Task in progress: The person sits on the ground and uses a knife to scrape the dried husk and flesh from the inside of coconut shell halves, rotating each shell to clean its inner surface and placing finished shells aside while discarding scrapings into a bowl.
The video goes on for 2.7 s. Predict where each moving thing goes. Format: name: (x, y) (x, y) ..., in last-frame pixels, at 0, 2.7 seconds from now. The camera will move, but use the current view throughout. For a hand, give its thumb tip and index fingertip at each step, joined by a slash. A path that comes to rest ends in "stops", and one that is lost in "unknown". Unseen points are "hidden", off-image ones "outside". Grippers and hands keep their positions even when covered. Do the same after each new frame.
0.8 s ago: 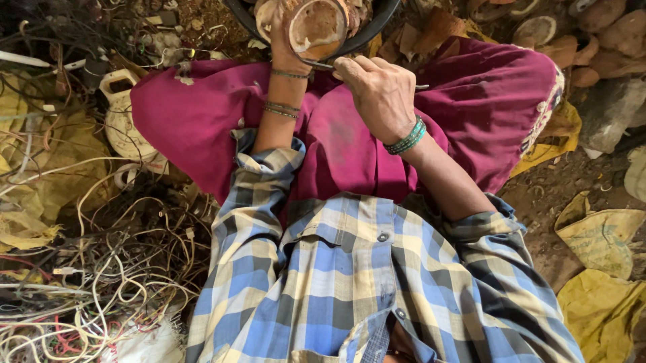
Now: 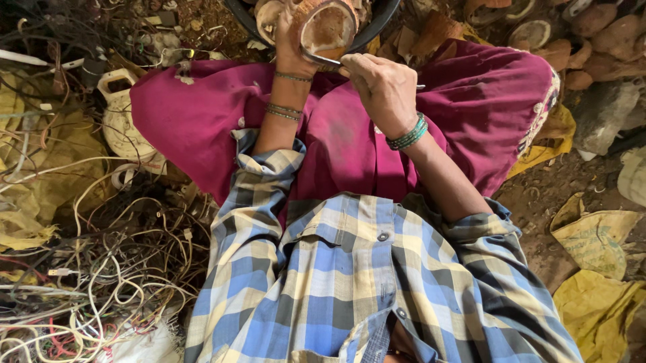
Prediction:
brown coconut shell half: (325, 27) (310, 24)
right hand: (348, 71)/(345, 62) (355, 63)/(351, 48)

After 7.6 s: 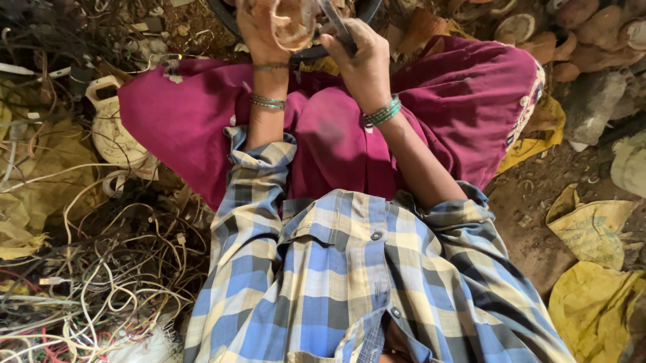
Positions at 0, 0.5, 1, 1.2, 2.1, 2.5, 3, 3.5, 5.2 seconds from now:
brown coconut shell half: (290, 22) (290, 20) (285, 25) (306, 27) (303, 48) (299, 43) (282, 24) (291, 27) hidden
curved metal knife: (337, 25) (313, 32) (324, 14) (338, 18) (324, 88) (318, 81) (313, 61) (316, 64) (323, 35)
left hand: outside outside outside outside (266, 4)/(288, 8) (262, 5)/(282, 7) outside outside unknown
right hand: (324, 38)/(331, 28) (314, 41)/(315, 26) (315, 31)/(316, 14) (326, 30)/outside (350, 93)/(339, 77) (330, 85)/(330, 70) (317, 61)/(324, 62) (320, 68)/(323, 60) (334, 46)/(333, 39)

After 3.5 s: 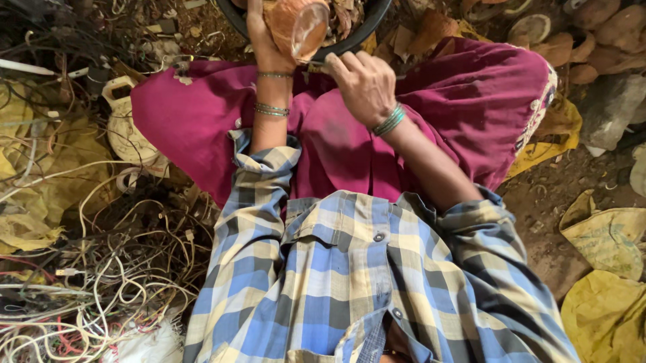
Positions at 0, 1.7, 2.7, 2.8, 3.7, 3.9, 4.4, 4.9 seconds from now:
brown coconut shell half: (301, 27) hidden (292, 22) (290, 18) (315, 44) (316, 43) (289, 29) (313, 45)
curved metal knife: (325, 65) (333, 36) (375, 11) (380, 6) (335, 81) (330, 80) (319, 68) (326, 80)
right hand: (329, 68)/(332, 61) (344, 46)/(342, 39) (356, 14)/(360, 0) (361, 10)/outside (355, 85)/(346, 69) (349, 85)/(344, 68) (332, 74)/(328, 61) (344, 84)/(345, 73)

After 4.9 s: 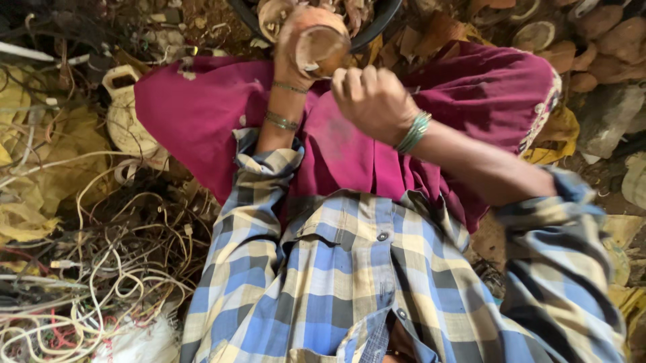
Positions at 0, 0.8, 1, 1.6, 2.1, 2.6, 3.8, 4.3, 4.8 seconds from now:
brown coconut shell half: (319, 42) (313, 33) (302, 27) (302, 13) (310, 16) (309, 21) (330, 3) outside (287, 2)
curved metal knife: (331, 79) (324, 74) (320, 67) (317, 56) (328, 50) (337, 28) (360, 9) (335, 13) (347, 5)
left hand: (297, 5)/outside outside outside/(270, 7) outside outside outside (355, 13)/outside outside outside
right hand: (350, 83)/(351, 72) (326, 77)/(348, 83) (323, 68)/(343, 77) (318, 51)/(327, 64) (337, 57)/(330, 26) (352, 32)/(357, 17) (369, 26)/(376, 30) (334, 16)/(341, 23) (303, 79)/(308, 76)

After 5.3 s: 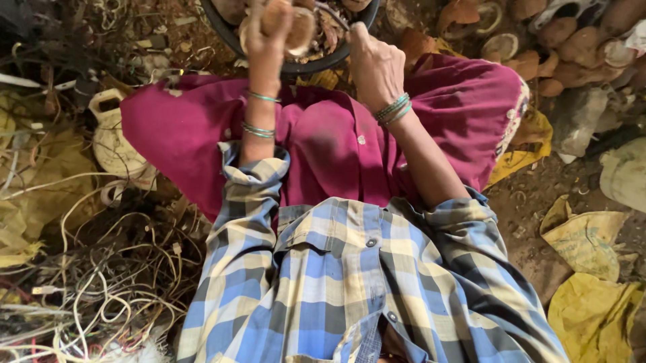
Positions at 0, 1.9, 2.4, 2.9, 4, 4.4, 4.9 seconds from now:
brown coconut shell half: (285, 22) (323, 28) (310, 48) (307, 51) stops
curved metal knife: (337, 18) (345, 36) (334, 72) (329, 81) (325, 86) stops
left hand: (287, 6)/outside (350, 37)/outside (285, 12)/(304, 4) (283, 15)/(295, 16) (292, 18)/(300, 19) (289, 20)/(296, 20) (284, 19)/(290, 19)
right hand: (351, 38)/(354, 32) (352, 44)/(352, 44) (339, 73)/(346, 79) (333, 85)/(347, 83) (328, 87)/(349, 91) stops

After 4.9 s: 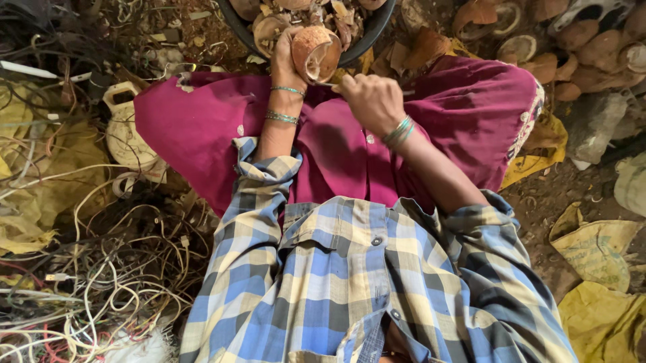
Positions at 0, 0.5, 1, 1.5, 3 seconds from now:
brown coconut shell half: (316, 53) (318, 53) (299, 38) (304, 46) (282, 30)
curved metal knife: (333, 86) (331, 86) (317, 75) (318, 81) (311, 68)
left hand: (296, 18)/(302, 18) (293, 18)/(306, 17) (274, 7)/(280, 5) (273, 1)/(288, 4) (241, 1)/(255, 9)
right hand: (337, 88)/(353, 90) (333, 89)/(348, 88) (321, 78)/(338, 86) (324, 82)/(341, 83) (316, 75)/(334, 87)

